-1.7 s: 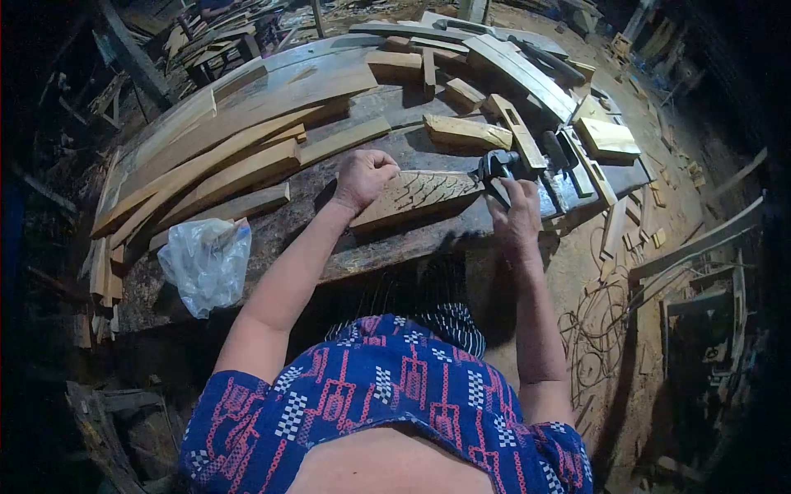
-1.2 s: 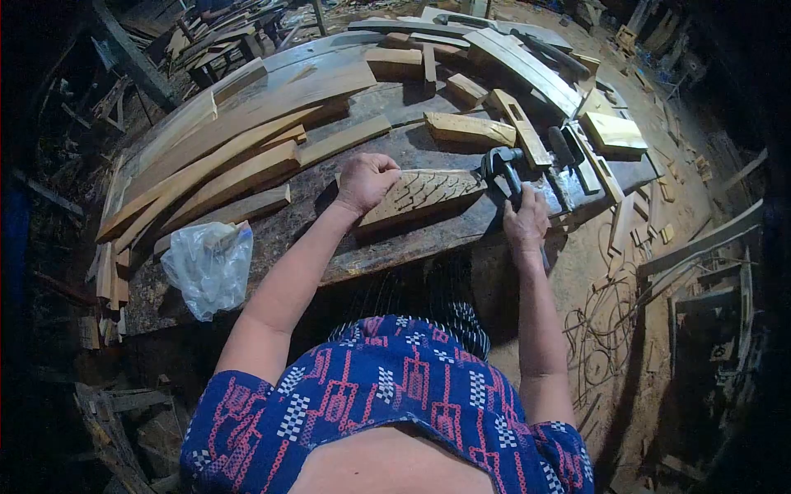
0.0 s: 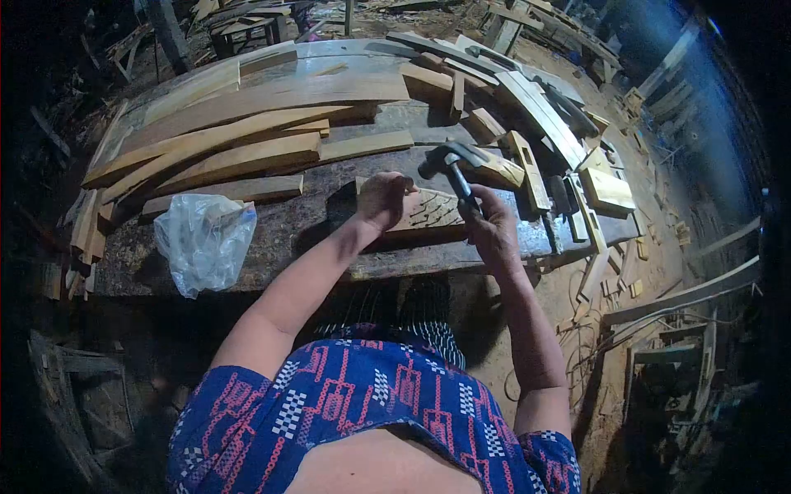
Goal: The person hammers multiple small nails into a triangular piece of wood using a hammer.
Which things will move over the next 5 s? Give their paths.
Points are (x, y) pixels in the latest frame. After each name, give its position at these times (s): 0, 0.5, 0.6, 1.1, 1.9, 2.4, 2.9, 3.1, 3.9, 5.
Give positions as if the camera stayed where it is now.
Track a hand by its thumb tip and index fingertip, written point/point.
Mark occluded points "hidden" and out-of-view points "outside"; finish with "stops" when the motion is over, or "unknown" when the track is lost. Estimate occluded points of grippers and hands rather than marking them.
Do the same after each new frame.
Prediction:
claw hammer: (460, 180) (463, 181) (451, 196) (455, 192) (456, 191) (431, 210) (514, 218) (514, 217) (519, 227) (519, 227)
handful of small nails: hidden hidden hidden hidden hidden (340, 189) (367, 208) (381, 214) (418, 236) (428, 247)
left hand: (413, 195)/(410, 191) (395, 190)/(390, 190) (395, 192)/(390, 193) (398, 188)/(390, 191) (379, 163)/(382, 164) (313, 157)/(350, 160) (340, 171)/(383, 179) (348, 173)/(397, 184) (384, 185)/(437, 210) (407, 201)/(454, 223)
right hand: (459, 205)/(459, 194) (463, 208)/(467, 190) (455, 226)/(458, 208) (456, 216)/(459, 202) (454, 216)/(454, 207) (437, 233)/(440, 214) (515, 230)/(524, 222) (516, 230)/(522, 218) (434, 257)/(433, 245) (445, 247)/(449, 239)

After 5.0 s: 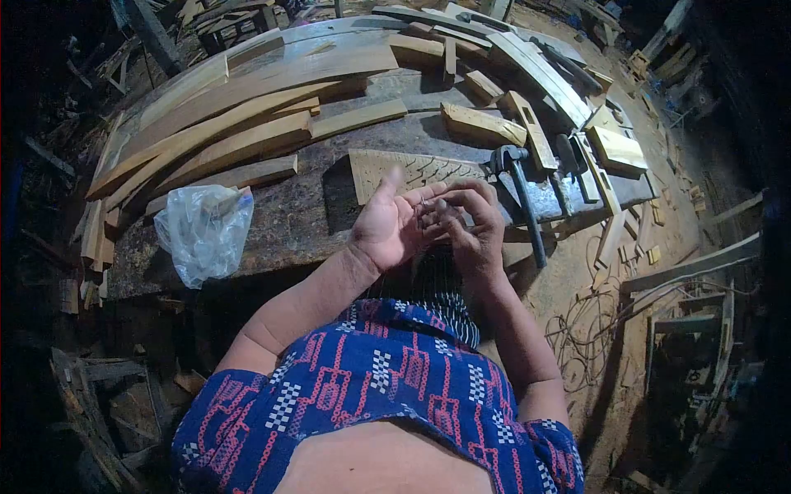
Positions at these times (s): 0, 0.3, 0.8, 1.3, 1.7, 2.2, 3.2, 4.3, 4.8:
claw hammer: (520, 186) (520, 186) (520, 186) (520, 180) (518, 181) (535, 163) (450, 164) (439, 161) (500, 156)
handful of small nails: (424, 215) (416, 217) hidden hidden hidden hidden hidden hidden (371, 184)
left hand: (396, 167)/(450, 186) (416, 185)/(438, 191) (423, 228)/(427, 226) (403, 173)/(403, 172) (408, 171)/(405, 166) (408, 172)/(405, 169) (410, 178)/(405, 172) (361, 155)/(370, 155) (340, 154)/(379, 159)
right hand: (440, 213)/(444, 203) (434, 199)/(434, 198) (429, 222)/(435, 218) (494, 184)/(506, 163) (512, 197)/(526, 181) (522, 176)/(521, 188) (448, 180)/(451, 165) (441, 182)/(442, 165) (493, 169)/(498, 153)

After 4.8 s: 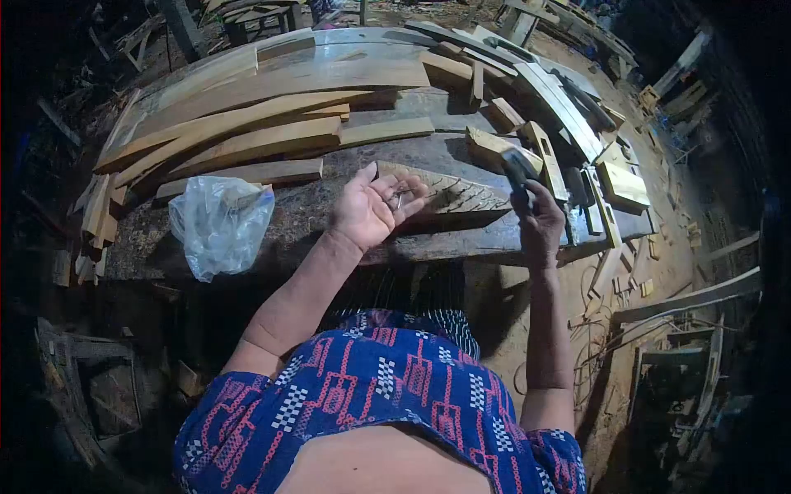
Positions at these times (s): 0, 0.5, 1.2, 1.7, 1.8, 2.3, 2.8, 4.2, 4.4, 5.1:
claw hammer: (522, 185) (536, 222) (540, 222) (540, 222) (540, 222) (540, 218) (537, 218) (470, 154) (472, 151) (483, 146)
handful of small nails: (398, 198) (425, 208) (430, 223) hidden hidden hidden hidden hidden hidden hidden
left hand: (372, 164)/(408, 174) (391, 167)/(435, 187) (403, 171)/(457, 195) (433, 212)/(435, 215) (436, 222)/(437, 221) (424, 173)/(422, 175) (420, 168)/(416, 171) (420, 176)/(416, 175) (401, 169)/(397, 171) (404, 170)/(398, 171)
right hand: (513, 196)/(519, 182) (520, 212)/(526, 198) (440, 227)/(442, 221) (449, 225)/(450, 226) (446, 231)/(449, 232) (527, 219)/(541, 205) (530, 224)/(543, 214) (461, 162)/(466, 156) (463, 158)/(467, 150) (476, 161)/(474, 150)

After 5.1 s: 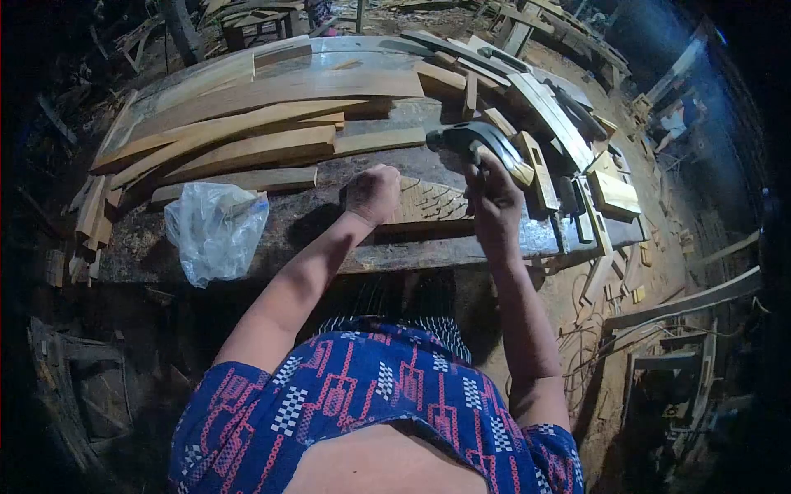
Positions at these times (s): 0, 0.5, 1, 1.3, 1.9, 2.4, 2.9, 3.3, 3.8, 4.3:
claw hammer: (477, 157) (449, 182) (456, 164) (445, 178) (441, 186) (441, 176) (449, 179) (445, 164) (431, 192) (470, 204)
left hand: (399, 180)/(393, 180) (400, 179)/(393, 181) (403, 182)/(393, 183) (398, 177)/(392, 180) (394, 172)/(389, 177) (383, 172)/(382, 170) (381, 170)/(380, 170) (379, 172)/(379, 170) (380, 171)/(375, 175) (305, 212)/(317, 202)
right hand: (469, 171)/(468, 160) (445, 191)/(448, 184) (454, 175)/(453, 173) (444, 184)/(447, 184) (440, 193)/(447, 191) (441, 179)/(441, 179) (447, 190)/(441, 192) (446, 164)/(441, 170) (435, 199)/(434, 202) (489, 202)/(485, 212)

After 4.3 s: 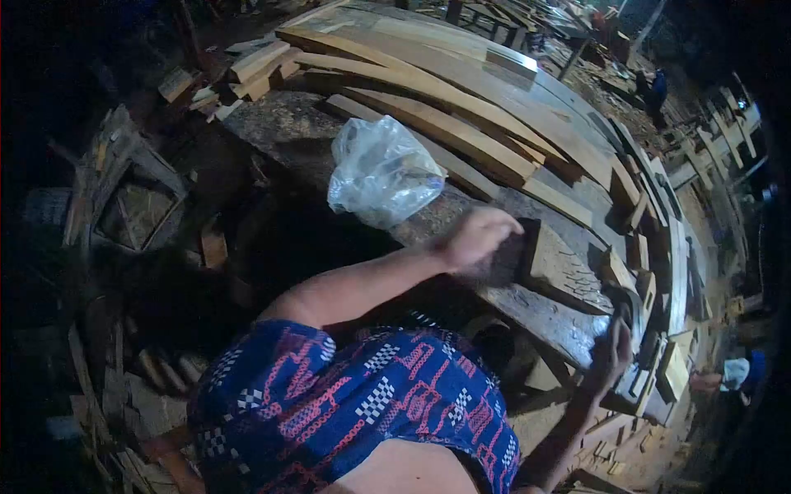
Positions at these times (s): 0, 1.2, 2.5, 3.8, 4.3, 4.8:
claw hammer: (622, 319) (611, 358) stops
clear plastic bag: (383, 172) (403, 181) (425, 179) (420, 181) (420, 179) (423, 175)
left hand: (509, 232)/(520, 231) (436, 227)/(454, 222) (414, 158)/(418, 151) (411, 181)/(421, 166) (411, 182)/(415, 166) (425, 175)/(430, 180)
right hand: (619, 320)/(611, 325) (452, 234)/(458, 219) (490, 219)/(490, 211) (486, 213)/(484, 205) (487, 211)/(485, 202) (484, 199)/(480, 191)

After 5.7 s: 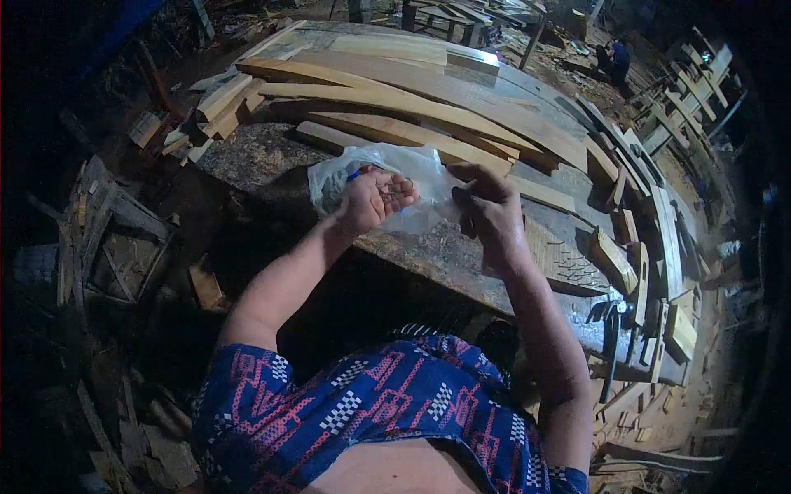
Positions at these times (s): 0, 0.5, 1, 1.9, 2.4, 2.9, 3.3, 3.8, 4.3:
clear plastic bag: (386, 185) (373, 173) stops
handful of small nails: (392, 194) (431, 233) (476, 280) (506, 286) (517, 299) hidden hidden hidden hidden
left hand: (387, 172)/(404, 175) (375, 215)/(375, 228) (481, 255)/(482, 267) (504, 245)/(528, 270) (514, 250)/(539, 284) (526, 273)/(544, 308) (532, 325)/(537, 324) (550, 297)/(548, 296) (561, 271)/(557, 268)
right hand: (456, 194)/(452, 184) (413, 227)/(416, 198) (503, 274)/(497, 268) (504, 328)/(508, 336) (525, 319)/(531, 306) (527, 321)/(535, 313) (541, 324)/(546, 325) (576, 321)/(582, 311) (605, 334)/(623, 329)

